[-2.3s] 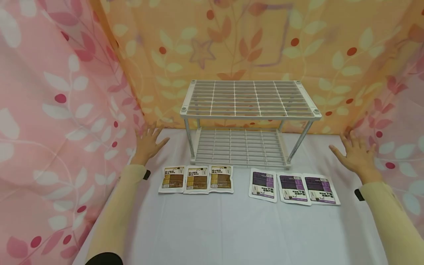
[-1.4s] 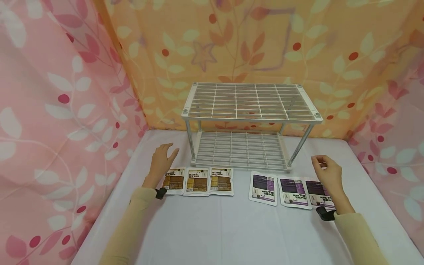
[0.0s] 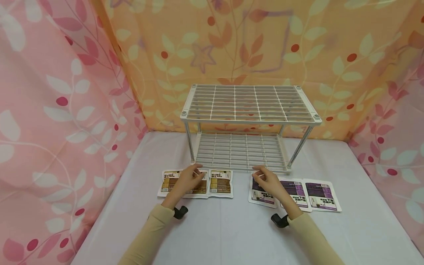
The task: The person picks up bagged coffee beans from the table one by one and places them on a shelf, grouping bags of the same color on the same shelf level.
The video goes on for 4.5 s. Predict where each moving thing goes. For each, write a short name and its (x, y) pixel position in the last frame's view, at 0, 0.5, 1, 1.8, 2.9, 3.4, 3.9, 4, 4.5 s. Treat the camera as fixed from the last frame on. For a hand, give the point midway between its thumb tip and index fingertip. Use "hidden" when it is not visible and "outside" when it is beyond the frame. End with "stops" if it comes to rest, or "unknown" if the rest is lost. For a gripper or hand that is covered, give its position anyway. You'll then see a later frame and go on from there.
brown and yellow coffee bag: (221, 183) (221, 183) (221, 183) (223, 183) (230, 176) (238, 172) (249, 164) (251, 162) (260, 156)
left hand: (203, 171) (209, 179) (212, 182) (216, 185) (224, 180) (231, 176) (243, 170) (245, 170) (254, 164)
right hand: (252, 173) (237, 180) (231, 183) (230, 187) (238, 180) (246, 177) (257, 170) (260, 170) (270, 165)

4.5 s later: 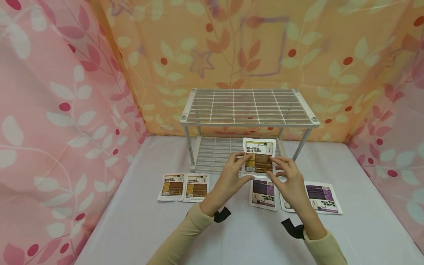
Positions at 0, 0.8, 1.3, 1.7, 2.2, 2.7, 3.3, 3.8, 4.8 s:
brown and yellow coffee bag: (259, 158) (275, 147) (281, 136) (284, 128) (290, 121) (290, 114) (290, 110) stops
left hand: (253, 167) (268, 159) (275, 147) (278, 140) (285, 133) (287, 125) (288, 121) (290, 120) (281, 129)
right hand: (269, 167) (285, 162) (291, 151) (294, 142) (301, 132) (303, 123) (302, 117) (302, 115) (292, 124)

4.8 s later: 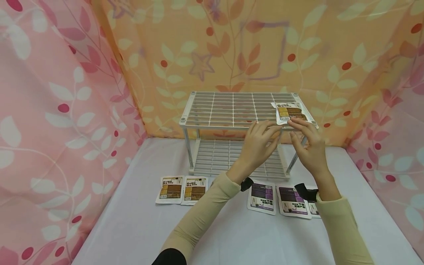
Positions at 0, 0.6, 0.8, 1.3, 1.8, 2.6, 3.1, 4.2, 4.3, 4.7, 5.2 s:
left hand: (280, 133) (264, 141) (257, 145) (245, 155) (234, 163) (213, 177) (202, 184) (191, 188) (191, 188) (191, 190) (194, 193)
right hand: (291, 128) (281, 137) (274, 142) (255, 153) (240, 161) (223, 177) (214, 186) (206, 192) stops

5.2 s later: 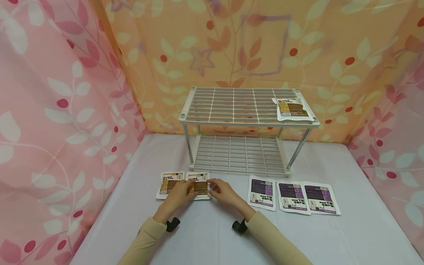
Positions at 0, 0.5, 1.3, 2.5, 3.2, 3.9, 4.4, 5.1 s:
brown and yellow coffee bag: (197, 186) (200, 186) (203, 184) (216, 176) (225, 172) (231, 165) (233, 159) (240, 152)
left hand: (194, 189) (195, 187) (196, 184) (207, 180) (217, 176) (222, 171) (226, 166) (231, 160)
right hand: (207, 187) (209, 187) (212, 189) (225, 183) (235, 180) (242, 174) (245, 170) (252, 164)

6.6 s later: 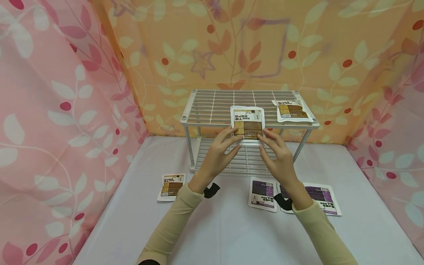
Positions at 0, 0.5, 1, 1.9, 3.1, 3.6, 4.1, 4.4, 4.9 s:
brown and yellow coffee bag: (248, 125) (248, 123) (247, 120) (247, 111) stops
left hand: (241, 143) (242, 139) (241, 134) (242, 123) (244, 121) (243, 123) (236, 132) (230, 137) (215, 148)
right hand: (260, 142) (260, 139) (259, 134) (257, 120) (256, 119) (251, 123) (247, 134) (241, 142) (228, 153)

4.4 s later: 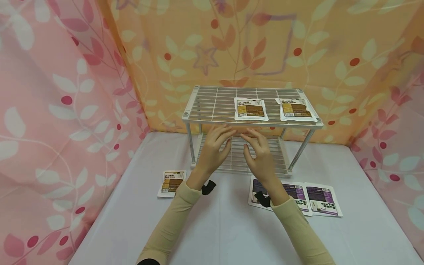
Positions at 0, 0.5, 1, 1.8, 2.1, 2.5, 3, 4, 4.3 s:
left hand: (232, 136) (216, 146) (201, 155) (180, 173) (174, 175) (167, 180) (165, 185) (171, 186) (172, 184)
right hand: (243, 140) (229, 152) (216, 162) (201, 174) (196, 177) (189, 183) (185, 187) stops

